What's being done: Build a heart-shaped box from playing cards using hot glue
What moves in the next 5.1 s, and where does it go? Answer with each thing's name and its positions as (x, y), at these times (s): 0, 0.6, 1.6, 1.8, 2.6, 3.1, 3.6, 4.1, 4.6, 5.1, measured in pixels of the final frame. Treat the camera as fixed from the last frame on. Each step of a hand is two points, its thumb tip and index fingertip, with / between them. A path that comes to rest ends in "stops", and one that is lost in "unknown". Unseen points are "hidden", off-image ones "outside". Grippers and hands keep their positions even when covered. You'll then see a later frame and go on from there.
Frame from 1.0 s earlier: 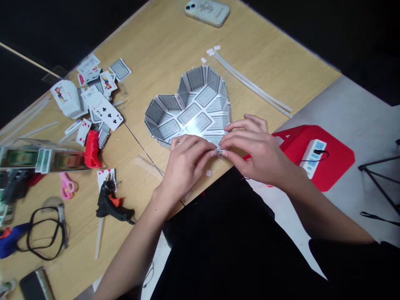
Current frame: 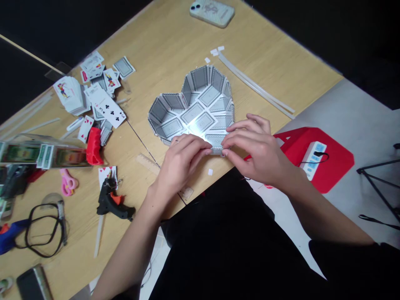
black hot glue gun with orange trigger: (110, 203) (110, 203) (110, 203) (110, 203) (110, 203) (110, 203) (110, 203) (110, 203) (109, 201) (58, 212)
left hand: (212, 151)/(211, 151) (194, 147)/(196, 148) (129, 232)/(134, 233) (124, 237)/(135, 243) (130, 263)/(134, 225) (108, 260)/(151, 228) (120, 277)/(155, 228) (167, 239)/(157, 226) (124, 202)/(121, 221) (88, 224)/(82, 206)
right hand: (228, 149)/(225, 154) (225, 154)/(223, 147) (154, 225)/(158, 228) (145, 231)/(157, 235) (148, 232)/(142, 210) (152, 225)/(146, 218) (163, 189)/(160, 203) (155, 204)/(158, 209) (176, 196)/(170, 200) (171, 202)/(172, 202)

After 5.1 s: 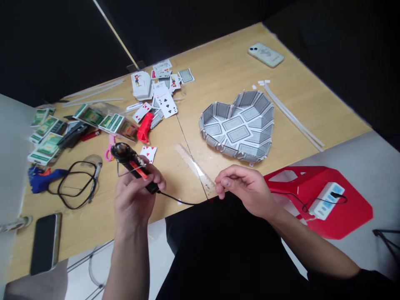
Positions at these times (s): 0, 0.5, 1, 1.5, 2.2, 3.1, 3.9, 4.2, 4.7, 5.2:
black hot glue gun with orange trigger: (131, 163) (188, 140) (214, 131) (210, 137) (216, 139) (216, 139) (214, 138) (212, 137) (210, 136) (208, 135)
left hand: (151, 178)/(149, 163) (198, 149)/(188, 152) (223, 147)/(207, 151) (219, 151)/(206, 153) (221, 153)/(206, 157) (223, 153)/(206, 159) (221, 152)/(202, 158) (220, 151)/(202, 157) (216, 151)/(199, 157) (215, 151)/(198, 156)
right hand: (220, 181)/(217, 183) (254, 156)/(258, 149) (243, 156)/(246, 152) (248, 154)/(249, 156) stops

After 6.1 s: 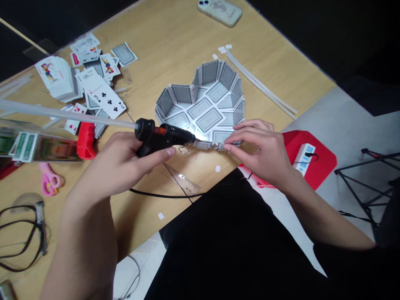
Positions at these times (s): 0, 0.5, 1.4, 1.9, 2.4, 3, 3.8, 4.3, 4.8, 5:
black hot glue gun with orange trigger: (159, 136) (157, 136) (152, 134) (148, 134) (152, 135) (101, 137) (110, 177) (117, 172) (115, 165) (115, 165)
left hand: (175, 152)/(156, 164) (172, 153)/(148, 167) (169, 151)/(143, 170) (167, 151)/(139, 172) (170, 152)/(141, 172) (131, 149)/(129, 159) (117, 175)/(120, 201) (125, 177)/(120, 201) (198, 148)/(194, 136) (201, 143)/(197, 142)
right hand: (226, 145)/(227, 148) (226, 145)/(227, 148) (226, 145)/(227, 148) (226, 145)/(227, 148) (226, 145)/(227, 148) (225, 146)/(226, 147) (204, 145)/(208, 146) stops

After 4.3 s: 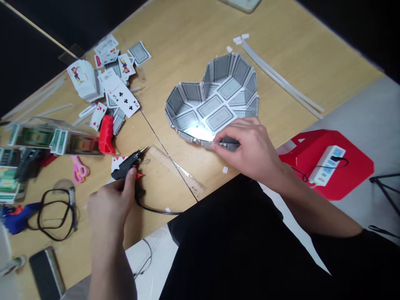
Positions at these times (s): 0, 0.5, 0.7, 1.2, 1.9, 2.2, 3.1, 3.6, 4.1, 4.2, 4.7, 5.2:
left hand: (137, 172)/(133, 193) (204, 149)/(201, 135) (207, 143)/(204, 142) (205, 142)/(204, 143) (208, 144)/(204, 143) (208, 144)/(204, 143) (205, 144)/(205, 145) stops

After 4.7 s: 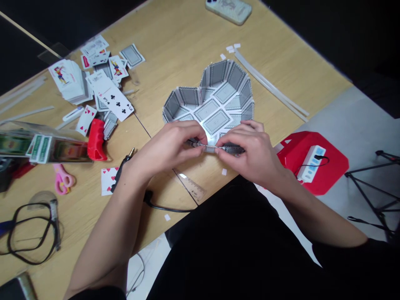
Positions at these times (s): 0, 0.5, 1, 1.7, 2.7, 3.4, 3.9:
right hand: (217, 148)/(219, 152) (214, 147)/(215, 151) (214, 146)/(213, 153) (213, 146)/(214, 152) (214, 148)/(213, 151) (215, 151)/(215, 152) (241, 136)/(238, 140)

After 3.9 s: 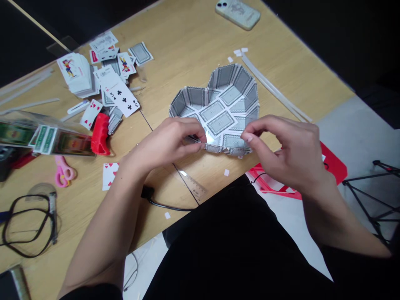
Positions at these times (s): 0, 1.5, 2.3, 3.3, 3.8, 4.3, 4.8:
black hot glue gun with orange trigger: (147, 193) (147, 193) (147, 193) (147, 193) (147, 193) (147, 193) (130, 174)
left hand: (206, 145)/(205, 146) (227, 149)/(223, 149) (226, 149)/(221, 147) (219, 150)/(218, 145) (220, 148)/(216, 148) (197, 146)/(186, 141) (148, 184)/(141, 204)
right hand: (247, 137)/(245, 141) (246, 138)/(237, 144) (239, 135)/(241, 140) (256, 124)/(264, 99) (227, 149)/(227, 151) stops

